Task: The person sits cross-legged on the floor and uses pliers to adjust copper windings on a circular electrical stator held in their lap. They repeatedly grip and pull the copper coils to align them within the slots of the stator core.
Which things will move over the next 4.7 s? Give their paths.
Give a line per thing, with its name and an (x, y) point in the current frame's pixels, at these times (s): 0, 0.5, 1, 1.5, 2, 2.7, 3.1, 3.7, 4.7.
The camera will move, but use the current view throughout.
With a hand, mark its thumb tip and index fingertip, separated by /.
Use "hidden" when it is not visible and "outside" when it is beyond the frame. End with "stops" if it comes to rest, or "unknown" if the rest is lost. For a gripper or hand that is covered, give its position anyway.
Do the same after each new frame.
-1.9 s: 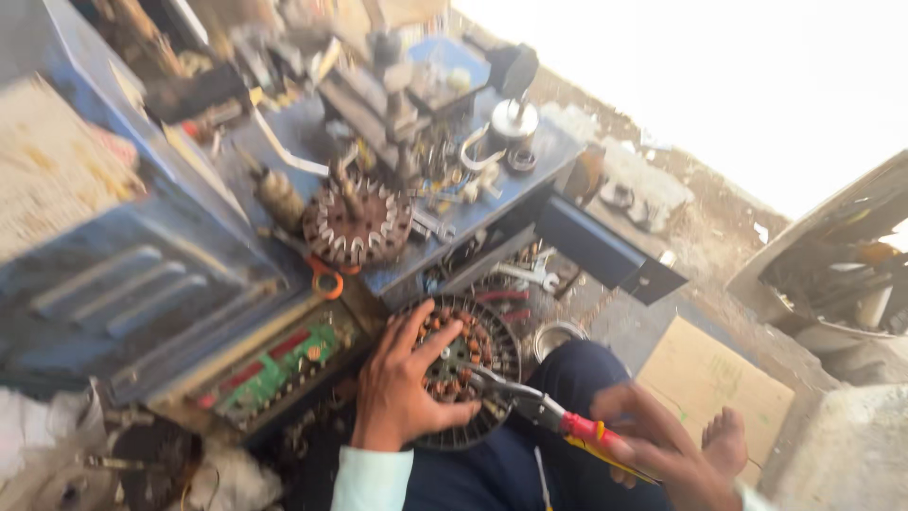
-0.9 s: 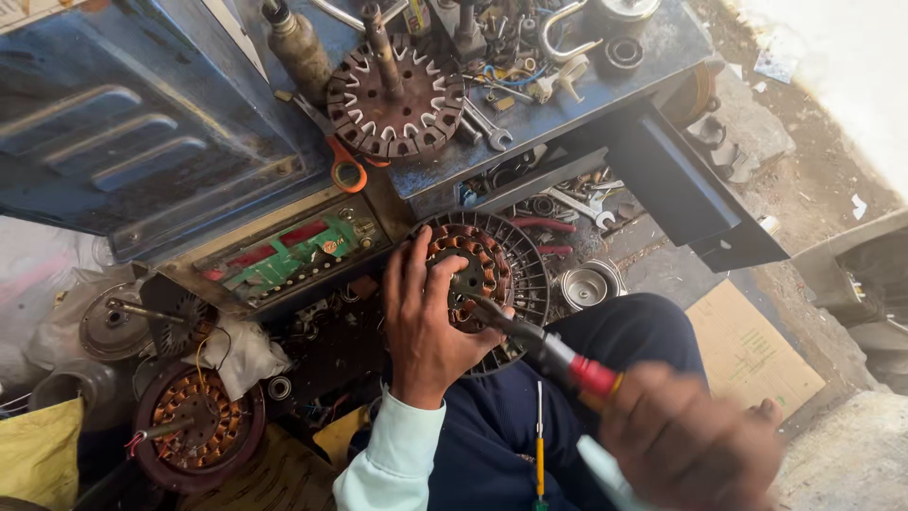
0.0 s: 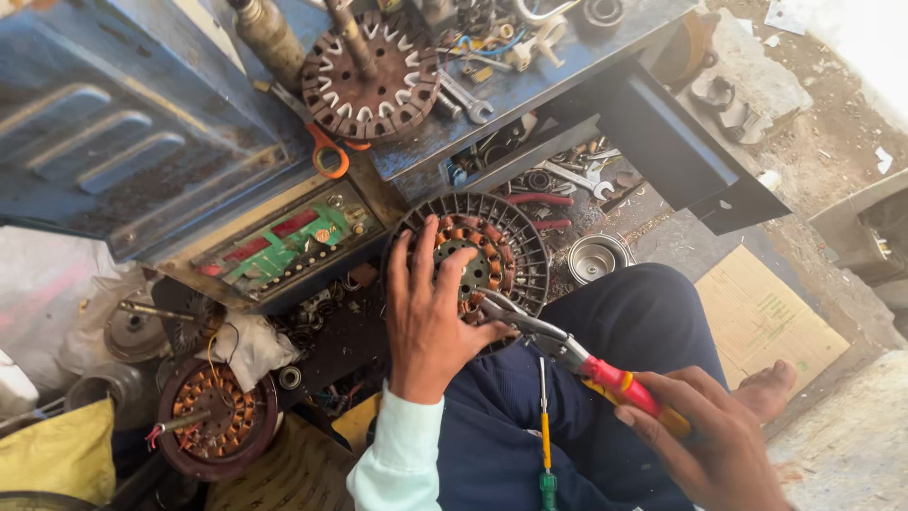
snip pliers with red and yellow handles: (575, 356) (556, 370) (571, 367) (555, 367) (547, 359) (578, 327) (585, 347) (582, 353) (569, 341)
left hand: (517, 316)/(465, 250) (512, 314)/(470, 252) (505, 323)/(475, 253) (500, 315)/(470, 250) (502, 312)/(476, 242) (522, 302)/(469, 237) (505, 329)/(493, 240) (491, 322)/(502, 253) (486, 318)/(500, 250)
right hand: (630, 418)/(643, 383) (623, 419)/(607, 395) (650, 398)/(623, 377) (584, 419)/(580, 376) (557, 415)/(563, 401) (596, 376)/(593, 344) (635, 393)/(609, 338) (628, 390)/(619, 361) (582, 378)/(597, 386)

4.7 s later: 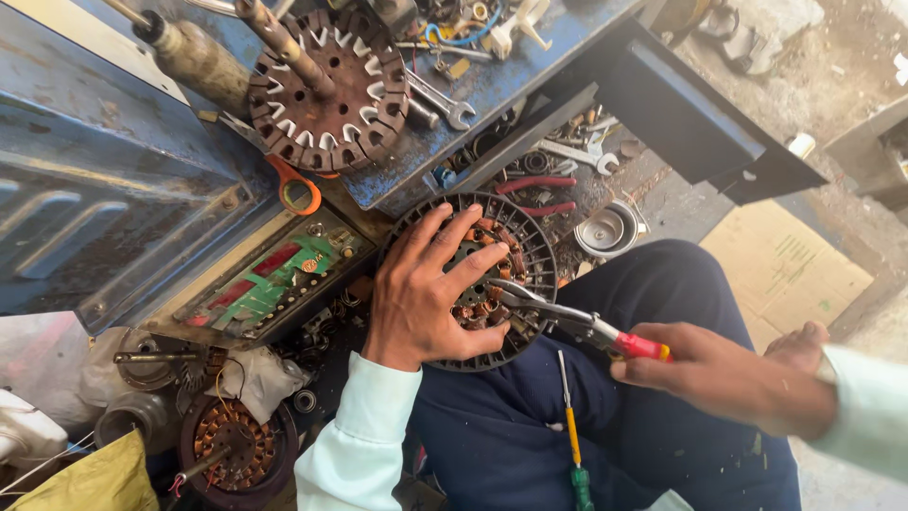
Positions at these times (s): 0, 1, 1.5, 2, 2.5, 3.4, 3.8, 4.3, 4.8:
snip pliers with red and yellow handles: (593, 328) (595, 368) (605, 356) (622, 359) (608, 367) (617, 352) (604, 360) (622, 284) (607, 308)
round stator with copper windings: (468, 274) (484, 281) (482, 275) (485, 279) (482, 271) (477, 277) (477, 281) stops
left hand: (498, 322)/(504, 246) (503, 331)/(520, 259) (509, 328)/(517, 254) (529, 329)/(521, 258) (530, 308)/(490, 216) (530, 328)/(493, 229) (526, 329)/(493, 232) (540, 327)/(484, 217) (539, 323)/(470, 244)
right hand: (612, 372)/(628, 373) (675, 509)/(677, 458) (722, 482)/(736, 478) (712, 434)/(756, 475) (687, 485)/(720, 482) (687, 487)/(707, 483) (823, 484)/(764, 471) (778, 291)/(738, 296) (627, 368)/(622, 344)

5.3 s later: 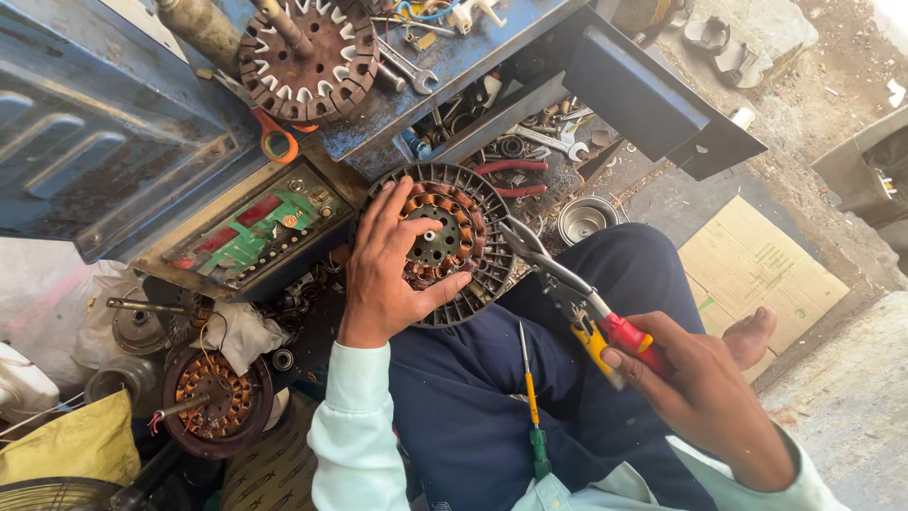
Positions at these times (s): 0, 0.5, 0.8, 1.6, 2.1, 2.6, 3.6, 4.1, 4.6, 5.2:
snip pliers with red and yellow handles: (585, 304) (576, 318) (572, 291) (582, 305) (577, 308) (567, 301) (560, 295) (553, 292) (565, 293) (549, 296)
left hand: (468, 274)/(435, 222) (442, 235)/(436, 224) (440, 229)/(428, 220) (435, 208)/(443, 191) (425, 212)/(441, 189) (415, 211)/(436, 186) (415, 210)/(434, 189) (421, 198)/(443, 182) stops
right hand: (609, 362)/(620, 327) (610, 367)/(606, 322) (623, 342)/(597, 295) (635, 346)/(625, 310) (615, 332)/(612, 314) (608, 317)/(601, 303) (608, 306)/(603, 298) (560, 335)/(598, 347) (564, 332)/(615, 341) (588, 331)/(631, 335)

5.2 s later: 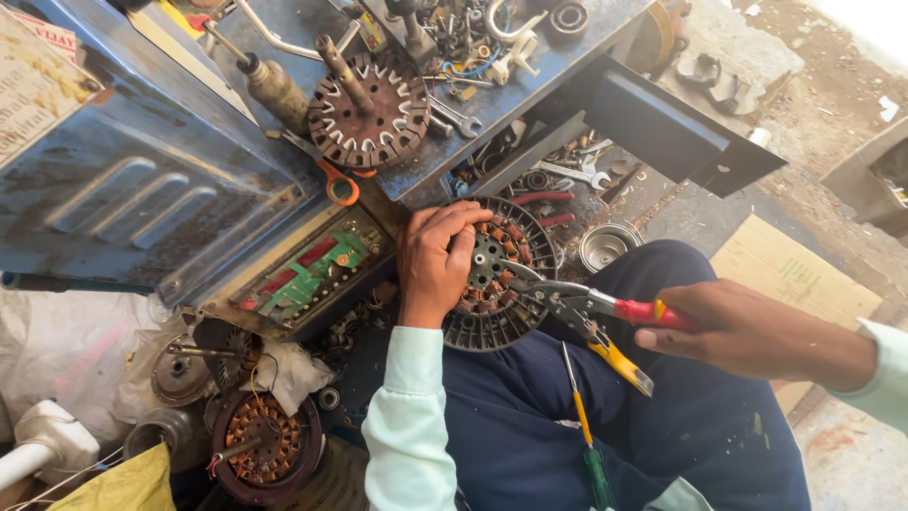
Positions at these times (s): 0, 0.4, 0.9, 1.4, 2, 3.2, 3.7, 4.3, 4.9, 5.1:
snip pliers with red and yellow handles: (593, 309) (590, 307) (588, 309) (591, 312) (616, 341) (607, 329) (594, 322) (599, 309) (602, 315) (600, 317)
left hand: (469, 227)/(485, 213) (463, 230)/(480, 212) (465, 226)/(480, 213) (478, 227)/(481, 217) (477, 229)/(480, 219) (466, 219)/(470, 208) (465, 217)/(469, 208) (469, 220)/(474, 211) (471, 220)/(471, 209) (463, 216)/(462, 207)
right hand: (637, 338)/(679, 339) (609, 332)/(625, 331) (600, 354)/(639, 352) (607, 350)/(628, 339) (642, 382)/(669, 378) (660, 336)/(641, 325) (627, 337)/(619, 325) (600, 349)/(655, 351) (668, 360)/(656, 318) (706, 383)/(693, 350)

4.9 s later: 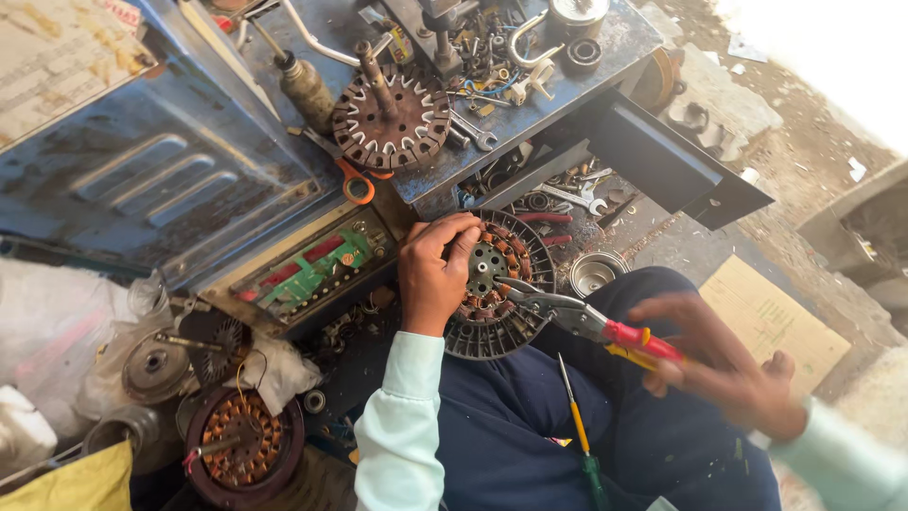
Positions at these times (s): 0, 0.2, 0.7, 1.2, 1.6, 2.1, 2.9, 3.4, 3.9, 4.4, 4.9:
snip pliers with red and yellow handles: (593, 326) (591, 328) (558, 327) (496, 352) (517, 334) (546, 310) (521, 387) (510, 372) (534, 351) (559, 328) (565, 355)
round stator with copper windings: (481, 268) (476, 265) (466, 266) (452, 277) (457, 267) (454, 271) (462, 284) (462, 281) (464, 273) (459, 276) (467, 281)
left hand: (475, 229)/(475, 218) (467, 224)/(466, 216) (455, 248)/(466, 220) (509, 301)/(445, 270) (504, 280)/(449, 254) (512, 269)/(447, 246) (512, 298)/(462, 265) (509, 299)/(452, 266) (509, 290)/(452, 256) (511, 281)/(446, 255) (547, 313)/(461, 267)
right hand: (654, 370)/(643, 332) (689, 394)/(676, 363) (720, 456)/(660, 421) (640, 422)/(622, 407) (612, 436)/(615, 427) (734, 343)/(679, 375) (662, 453)/(663, 438) (752, 435)/(742, 429) unknown

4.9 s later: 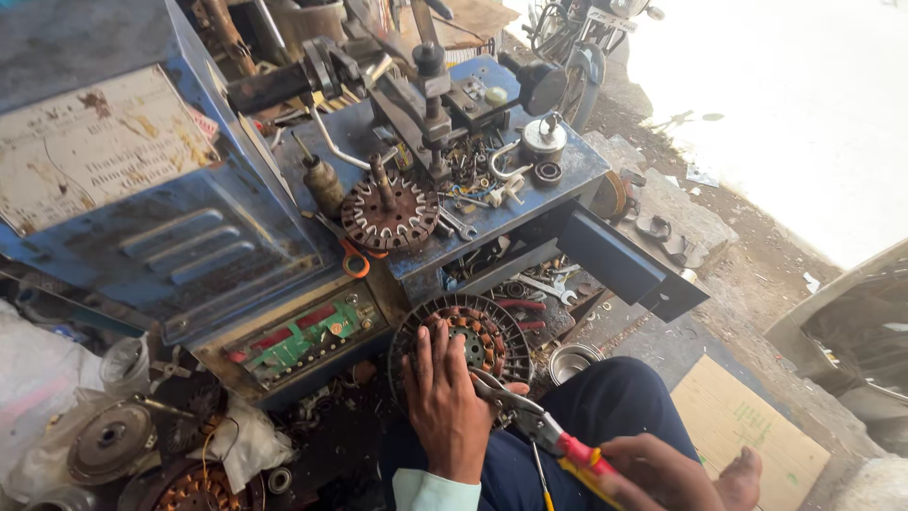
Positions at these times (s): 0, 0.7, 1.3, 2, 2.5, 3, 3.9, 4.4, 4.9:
snip pliers with red and yellow handles: (548, 431) (578, 446) (567, 430) (577, 424) (585, 399) (588, 383) (578, 356) (587, 410) (576, 418)
left hand: (530, 381)/(457, 336) (488, 390)/(462, 366) (501, 385)/(466, 363) (497, 389)/(467, 375) (492, 382)/(465, 372) (494, 377)/(463, 360) (492, 383)/(461, 310) (489, 376)/(457, 322) (487, 376)/(450, 319)
right hand: (600, 483)/(609, 461) outside/(603, 496) (596, 485)/(600, 467) (618, 484)/(614, 442) (632, 400)/(617, 413) (642, 391)/(631, 382) (616, 341)/(610, 334) (628, 413)/(626, 399) (612, 426)/(612, 410)

